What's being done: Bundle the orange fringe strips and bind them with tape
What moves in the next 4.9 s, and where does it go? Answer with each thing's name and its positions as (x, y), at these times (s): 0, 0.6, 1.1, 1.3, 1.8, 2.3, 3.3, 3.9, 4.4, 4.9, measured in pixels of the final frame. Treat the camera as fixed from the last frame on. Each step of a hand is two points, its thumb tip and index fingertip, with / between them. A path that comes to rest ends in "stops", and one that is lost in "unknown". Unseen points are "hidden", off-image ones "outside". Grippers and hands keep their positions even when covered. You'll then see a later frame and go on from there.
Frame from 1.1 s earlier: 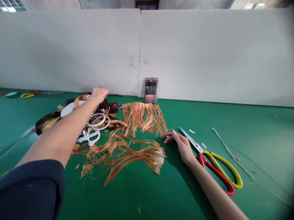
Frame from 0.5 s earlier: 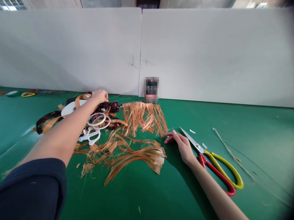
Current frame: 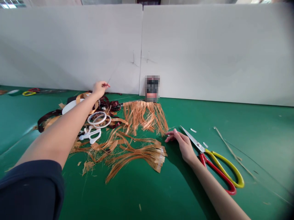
thin pale wire stem: (109, 81) (147, 135) (149, 141) (151, 142) (163, 145) (181, 131) (160, 158) (181, 133) (153, 158) (163, 181)
thin pale wire stem: hidden hidden hidden hidden (127, 126) (110, 109) (158, 153) hidden hidden hidden
left hand: (111, 86)/(109, 83) (132, 123)/(141, 124) (131, 129)/(137, 131) (126, 123)/(131, 124) (116, 119)/(118, 120) (111, 111)/(111, 111) (150, 134)/(152, 142) (125, 85)/(120, 83) (163, 143)/(159, 157) (174, 185)/(165, 205)
right hand: (174, 129)/(166, 135) (174, 133)/(163, 133) (162, 155)/(161, 158) (163, 154)/(162, 157) (173, 149)/(169, 151) (184, 134)/(179, 131) (159, 152)/(157, 160) (181, 134)/(179, 136) (156, 172)/(153, 179) (164, 141)/(163, 136)

